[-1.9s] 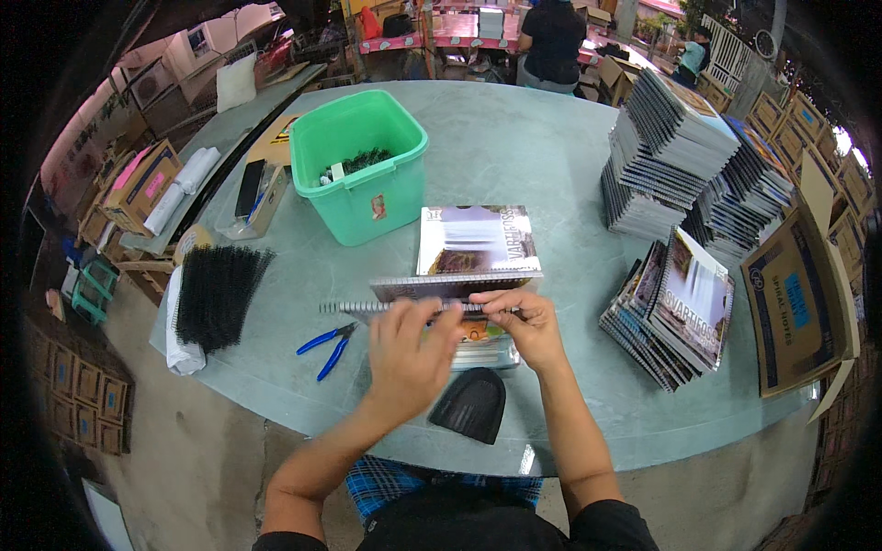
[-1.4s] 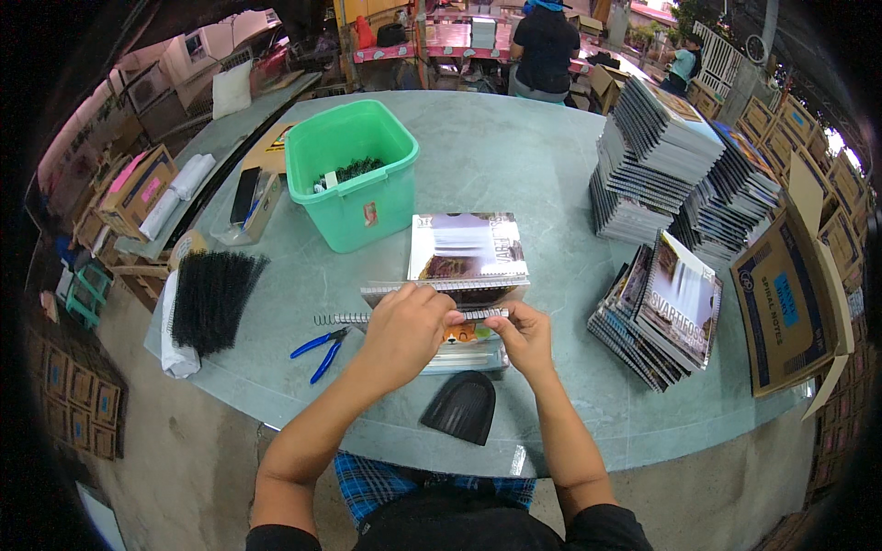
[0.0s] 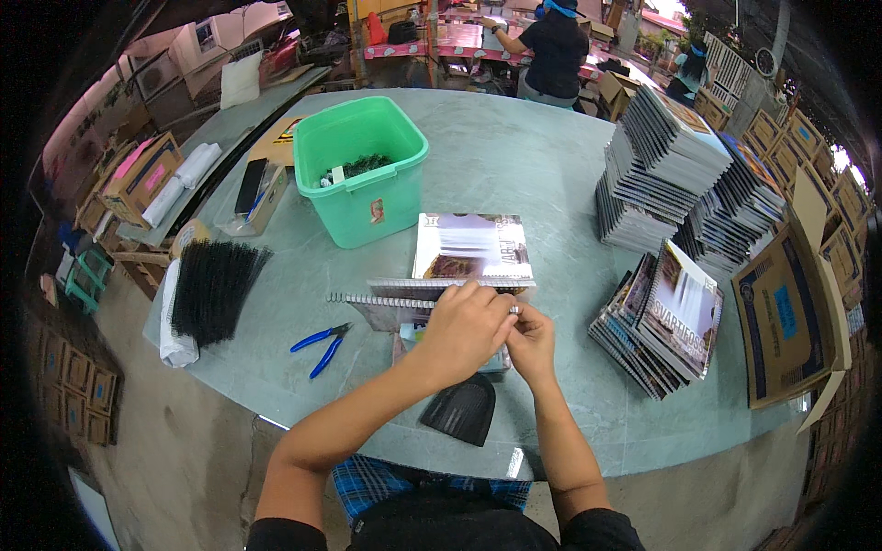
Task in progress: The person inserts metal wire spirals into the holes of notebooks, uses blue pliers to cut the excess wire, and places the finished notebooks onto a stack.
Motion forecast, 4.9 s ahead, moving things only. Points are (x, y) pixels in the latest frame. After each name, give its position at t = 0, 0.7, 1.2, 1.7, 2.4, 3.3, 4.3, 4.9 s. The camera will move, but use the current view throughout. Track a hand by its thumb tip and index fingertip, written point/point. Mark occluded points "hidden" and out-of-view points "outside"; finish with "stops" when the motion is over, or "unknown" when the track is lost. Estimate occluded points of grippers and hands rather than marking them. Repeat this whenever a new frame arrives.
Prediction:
white and purple notebook: (397, 315) (467, 311) (388, 318) (383, 320) (408, 307) (669, 233) (650, 314) (650, 314)
white and purple notebook: (420, 288) (420, 288) (420, 288) (420, 288) (420, 288) (420, 288) (420, 288) (407, 319)
blue-handled pliers: (325, 344) (325, 344) (334, 340) (323, 327) (305, 349) (339, 340) (283, 348) (283, 348)
black wire spiral: (418, 303) (435, 301) (390, 281) (398, 285) (410, 291) (690, 142) hidden hidden
left hand: (508, 324)/(506, 305) (448, 350)/(442, 331) (341, 362)/(339, 339) (358, 335)/(355, 324) (358, 349)/(365, 334) (341, 347)/(323, 323) (250, 316)/(247, 310) (254, 302)/(239, 299)
right hand: (497, 320)/(493, 310) (503, 320)/(505, 301) (366, 296)/(356, 275) (370, 298)/(346, 293) (352, 250)/(351, 221) (717, 236)/(718, 221) (503, 299)/(516, 270) (407, 307)/(406, 299)

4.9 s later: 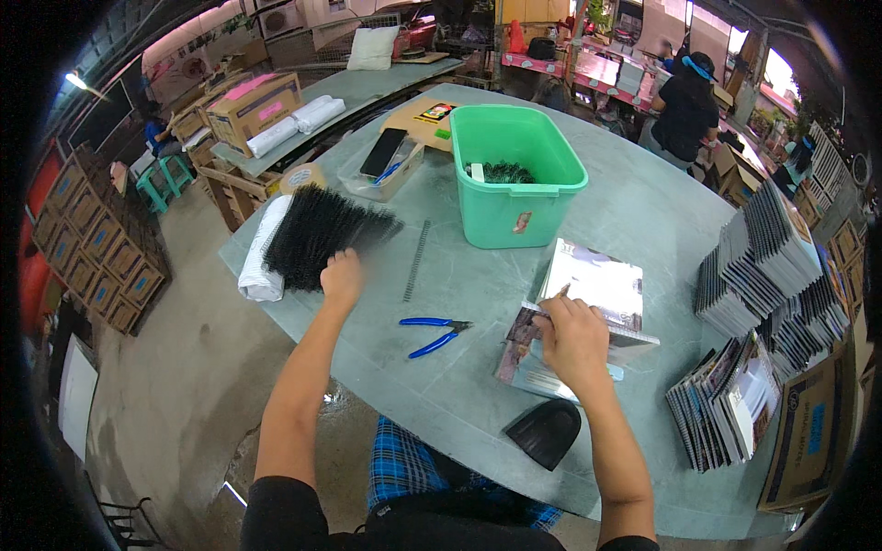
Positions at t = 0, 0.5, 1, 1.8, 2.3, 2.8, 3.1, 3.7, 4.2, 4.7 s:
white and purple notebook: (572, 337) (576, 334) (583, 332) (588, 334) (591, 336) (590, 337) (593, 336) (589, 336) (591, 334) (597, 335)
black wire spiral: hidden (406, 272) (443, 371) (465, 356) (480, 345) (476, 343) (472, 359) (482, 312) (474, 306) (466, 305)
left hand: (365, 264)/(350, 256) (438, 271)/(427, 266) (495, 344)/(500, 314) (506, 332)/(510, 304) (505, 342)/(511, 314) (515, 326)/(508, 318) (514, 311)/(511, 315) (514, 308)/(503, 297) (502, 312)/(501, 303) (512, 308)/(506, 295)
right hand: (545, 323)/(548, 315) (539, 319)/(541, 307) (524, 319)/(530, 309) (524, 319)/(528, 307) (524, 327)/(526, 313) (527, 323)/(532, 313) (526, 324)/(530, 313) (529, 322)/(526, 306) (531, 319)/(536, 305) (535, 317)/(540, 307)

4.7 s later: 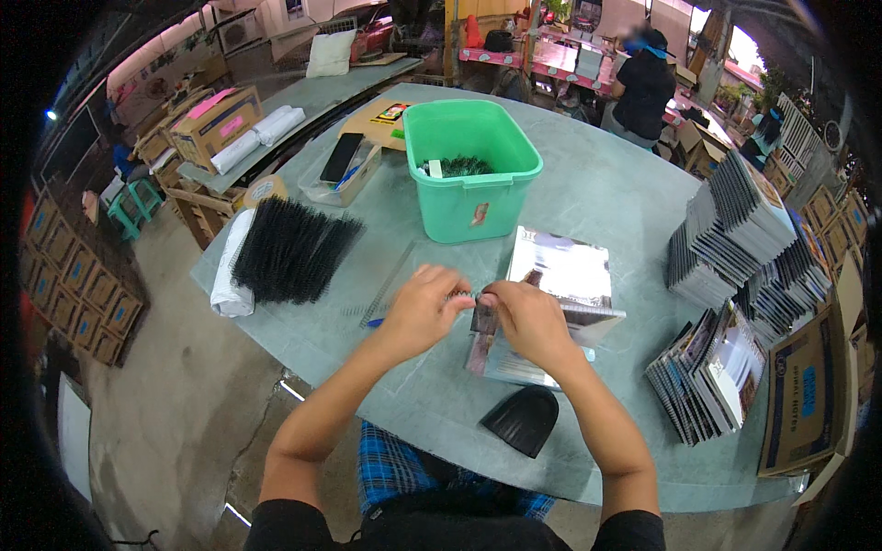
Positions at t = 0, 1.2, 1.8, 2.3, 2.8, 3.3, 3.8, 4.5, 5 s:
white and purple notebook: (554, 320) (559, 319) (546, 327) (548, 320) (543, 317) (546, 322) (532, 319) (530, 328) (538, 321)
black rubber pad: (522, 419) (534, 426) (483, 335) (476, 400) (476, 400) (483, 403) (482, 329) (497, 391) (485, 312)
black wire spiral: (420, 303) (435, 297) (435, 295) (435, 294) (455, 303) (440, 301) (462, 279) (465, 310) (509, 296)
left hand: (467, 302)/(460, 290) (530, 414)/(531, 390) (464, 337)/(477, 316) (471, 355)/(469, 336) (454, 316)/(459, 301) (484, 391)/(480, 371) (457, 318)/(460, 298) (492, 372)/(498, 350) (454, 289)/(460, 261)
right hand: (492, 308)/(496, 298) (480, 301)/(483, 288) (532, 319)/(531, 315) (489, 311)/(490, 295) (494, 312)/(489, 299) (490, 306)/(491, 292) (568, 322)/(570, 315) (563, 338)/(569, 318) (569, 320)/(564, 316)

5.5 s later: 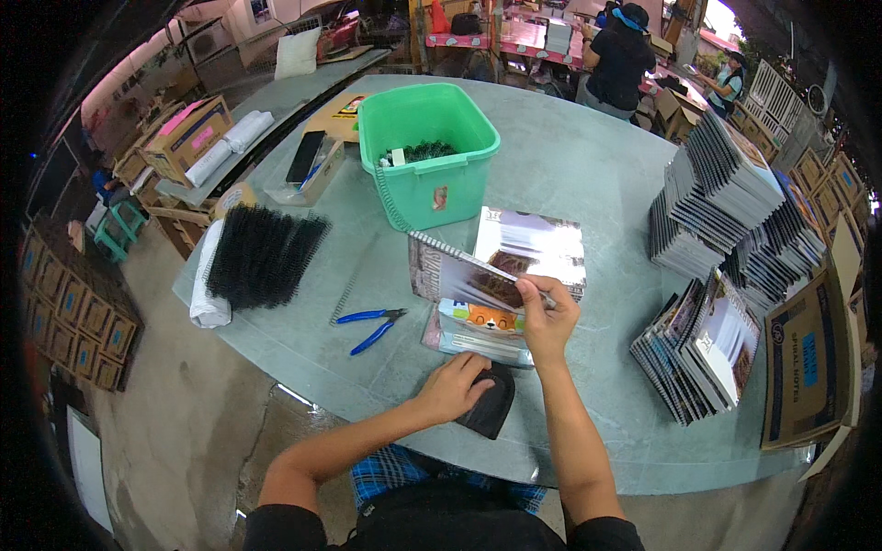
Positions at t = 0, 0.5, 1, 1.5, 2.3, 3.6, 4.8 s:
white and purple notebook: (469, 280) (478, 291) (470, 297) (466, 297) (489, 302) (532, 301) (501, 309)
black rubber pad: (485, 399) (475, 401) (475, 401) (475, 401) (415, 291) (493, 300) (503, 400)
black wire spiral: (427, 240) (435, 281) (427, 285) (430, 285) (463, 293) hidden (453, 299)
left hand: (490, 383)/(488, 367) (444, 293)/(431, 267) (451, 300)/(453, 278) (453, 292)/(446, 283) (427, 306)/(436, 272) (487, 308)/(498, 283) (512, 315)/(519, 297)
right hand: (527, 282)/(528, 280) (507, 271)/(522, 255) (473, 303)/(481, 288) (482, 303)/(468, 283) (520, 293)/(524, 286) (544, 300)/(538, 289) (527, 321)/(527, 302)

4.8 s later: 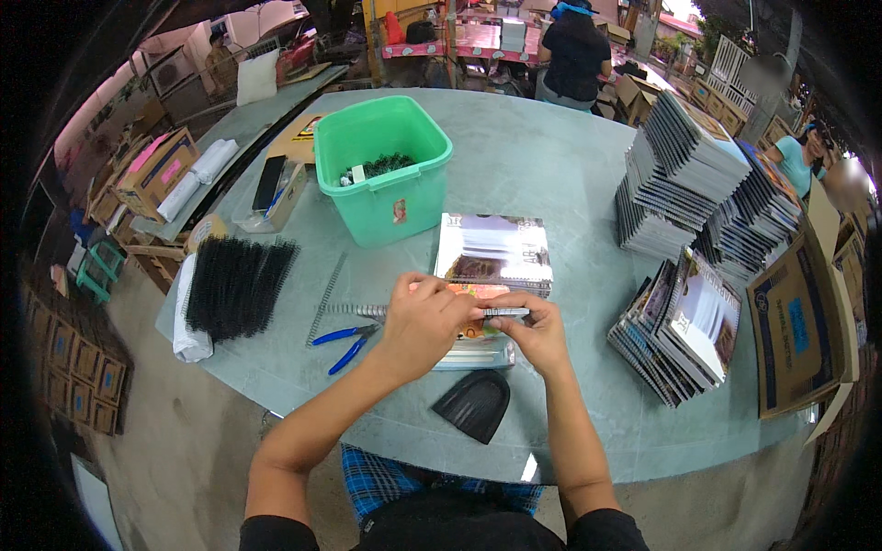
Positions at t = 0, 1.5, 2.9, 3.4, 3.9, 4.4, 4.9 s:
white and purple notebook: (462, 315) (449, 299) (450, 306) stops
black wire spiral: (413, 311) (408, 291) (420, 298) (420, 297) (421, 299) (426, 291) (430, 300)
left hand: (473, 320)/(477, 302) (458, 318)/(458, 294) (472, 307)/(463, 287) (471, 305)/(463, 289) (480, 310)/(472, 290) (474, 307)/(468, 285) (483, 308)/(480, 284)
right hand: (491, 324)/(488, 305) (484, 305)/(490, 290) (487, 302)/(490, 292) (494, 301)/(493, 290) (490, 308)/(492, 297) (496, 304)/(490, 290) (503, 305)/(498, 291)

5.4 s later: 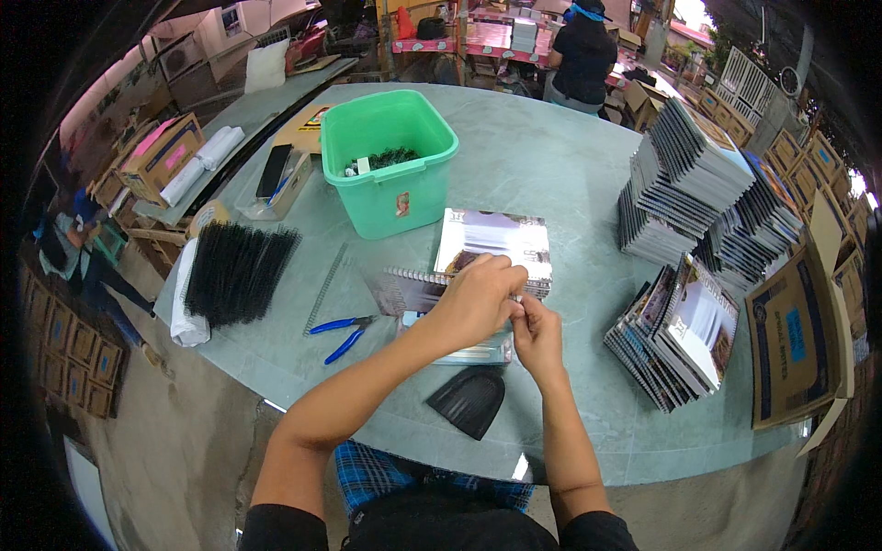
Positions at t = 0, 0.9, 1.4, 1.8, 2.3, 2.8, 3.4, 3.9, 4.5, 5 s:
white and purple notebook: (430, 295) (420, 299) (419, 300) (425, 300) (411, 301) (459, 271) (716, 326) (702, 325) (704, 314) (747, 275)
blue-handled pliers: (347, 332) (339, 316) (337, 306) (339, 331) (336, 325) (344, 345) (376, 342) (368, 345) stops
black wire spiral: (427, 277) (390, 269) (389, 273) (388, 277) hidden hidden hidden hidden hidden hidden
left hand: (515, 310)/(517, 289) (362, 343)/(369, 319) (362, 318)/(356, 313) (354, 314)/(366, 335) (355, 341)/(354, 334) (354, 358)/(346, 337) (377, 363)/(362, 329) (370, 360)/(353, 330) (372, 360)/(354, 332) (377, 344)/(362, 310)
right hand: (509, 312)/(506, 304) (382, 277)/(372, 260) (373, 287)/(358, 275) (379, 285)/(384, 271) (377, 262)/(377, 240) (504, 282)/(503, 258) (703, 292)/(706, 274) (680, 309)/(687, 282) (704, 322)/(703, 303) (782, 269)/(787, 261)

